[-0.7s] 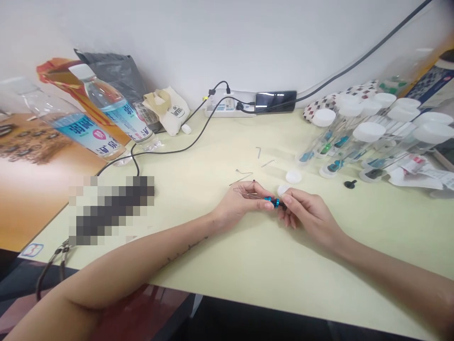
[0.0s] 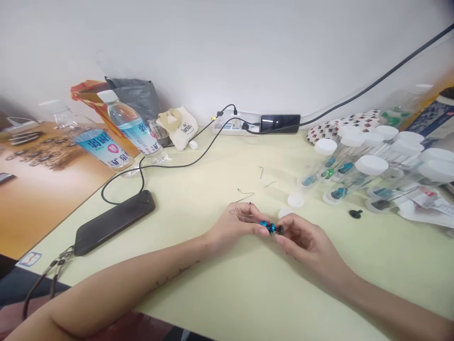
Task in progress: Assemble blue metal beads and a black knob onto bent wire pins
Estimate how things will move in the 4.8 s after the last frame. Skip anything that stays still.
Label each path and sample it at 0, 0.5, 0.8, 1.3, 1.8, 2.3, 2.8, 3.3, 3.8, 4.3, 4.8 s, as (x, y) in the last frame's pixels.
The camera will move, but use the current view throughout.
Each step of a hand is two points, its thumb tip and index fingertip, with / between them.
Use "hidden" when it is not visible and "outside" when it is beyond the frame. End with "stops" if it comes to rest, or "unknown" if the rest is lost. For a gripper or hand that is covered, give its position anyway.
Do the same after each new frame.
right hand: (276, 235)/(278, 236) (280, 234)/(282, 251) (275, 241)/(283, 239) (276, 238)/(282, 238) (277, 238)/(285, 245) (277, 238)/(286, 247) (275, 240)/(280, 236) stops

